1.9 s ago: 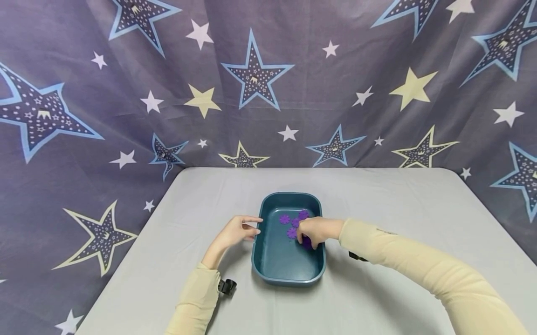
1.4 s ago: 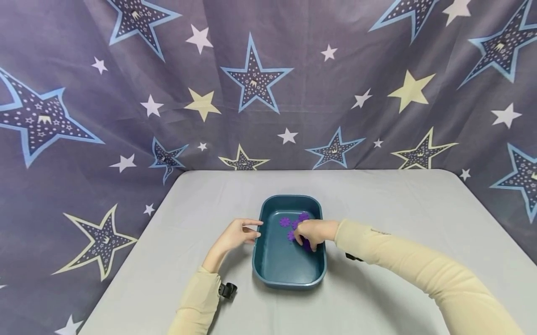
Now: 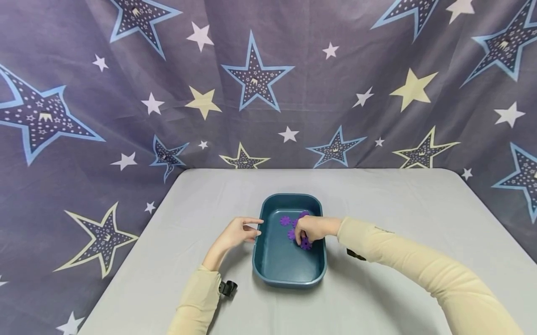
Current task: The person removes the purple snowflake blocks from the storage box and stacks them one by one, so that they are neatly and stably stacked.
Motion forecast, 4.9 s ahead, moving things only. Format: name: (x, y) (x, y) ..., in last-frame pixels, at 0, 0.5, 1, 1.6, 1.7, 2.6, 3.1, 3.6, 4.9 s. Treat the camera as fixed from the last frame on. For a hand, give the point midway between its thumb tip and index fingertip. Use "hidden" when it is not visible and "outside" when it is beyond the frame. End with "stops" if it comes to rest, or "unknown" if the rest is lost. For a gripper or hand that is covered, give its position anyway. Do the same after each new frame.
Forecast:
purple snowflake block: (305, 244) (301, 241) (302, 237) (308, 230) (310, 229) (337, 228) (354, 238) stops
right hand: (299, 241) (295, 237) (297, 231) (303, 223) (305, 222) (334, 222) (350, 231) stops

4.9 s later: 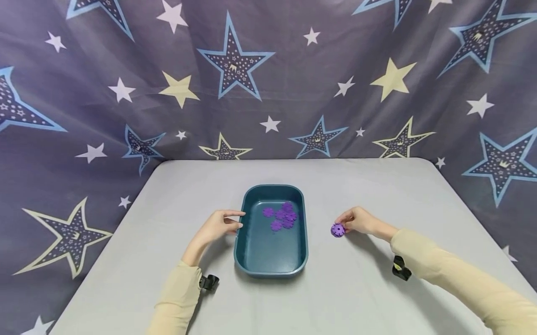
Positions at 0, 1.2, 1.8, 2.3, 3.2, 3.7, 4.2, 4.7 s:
right hand: (335, 224) (319, 208) (300, 200) (283, 206) (271, 222) (269, 225) stops

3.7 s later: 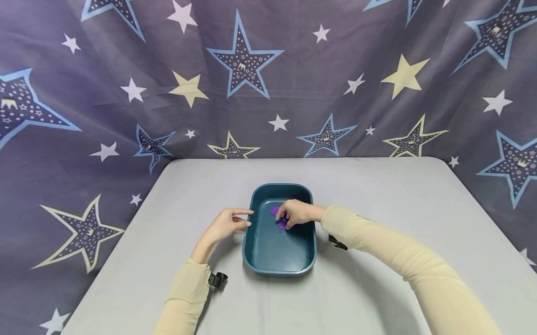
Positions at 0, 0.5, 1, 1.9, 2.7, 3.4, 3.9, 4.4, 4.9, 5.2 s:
purple snowflake block: (283, 224) (284, 224) (283, 224) (285, 221) (293, 216) (307, 211) (326, 216) (342, 222) (346, 228) (347, 229)
right hand: (277, 224) (276, 226) (278, 227) (278, 217) (286, 211) (301, 205) (320, 209) (335, 217) (339, 221) (339, 222)

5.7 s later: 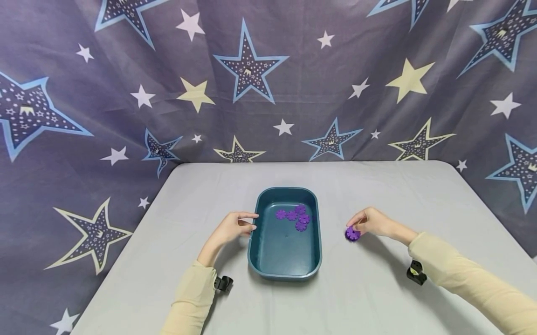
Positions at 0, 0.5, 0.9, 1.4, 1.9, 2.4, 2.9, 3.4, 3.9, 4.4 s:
right hand: (345, 227) (345, 227) (344, 227) (343, 225) (339, 216) (327, 208) (311, 203) (297, 208) (294, 215) (294, 219)

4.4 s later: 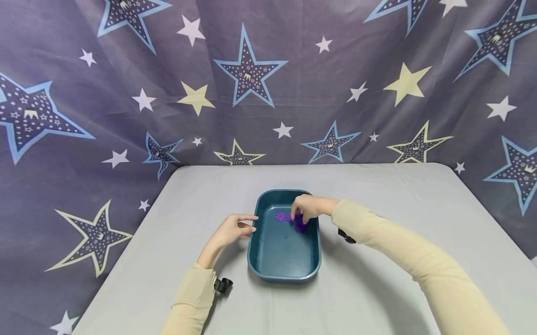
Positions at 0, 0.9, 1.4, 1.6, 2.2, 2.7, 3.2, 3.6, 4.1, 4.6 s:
purple snowflake block: (300, 221) (300, 221) (301, 221) (301, 221) (301, 222) (299, 219) (303, 217) (314, 215) (329, 218) (342, 225)
right hand: (293, 221) (295, 223) (297, 223) (297, 223) (294, 218) (290, 213) (296, 211) (306, 209) (321, 212) (335, 219)

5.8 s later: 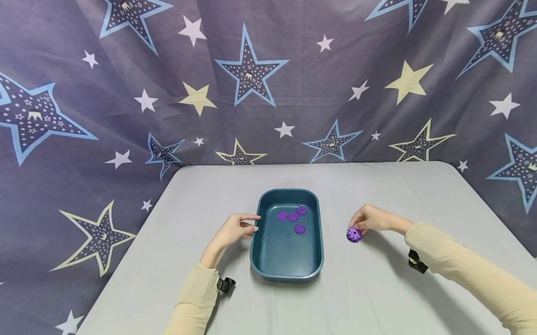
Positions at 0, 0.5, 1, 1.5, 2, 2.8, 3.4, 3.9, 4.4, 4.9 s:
right hand: (347, 227) (347, 228) (343, 222) (333, 212) (317, 206) (295, 218) (292, 226) (292, 230) stops

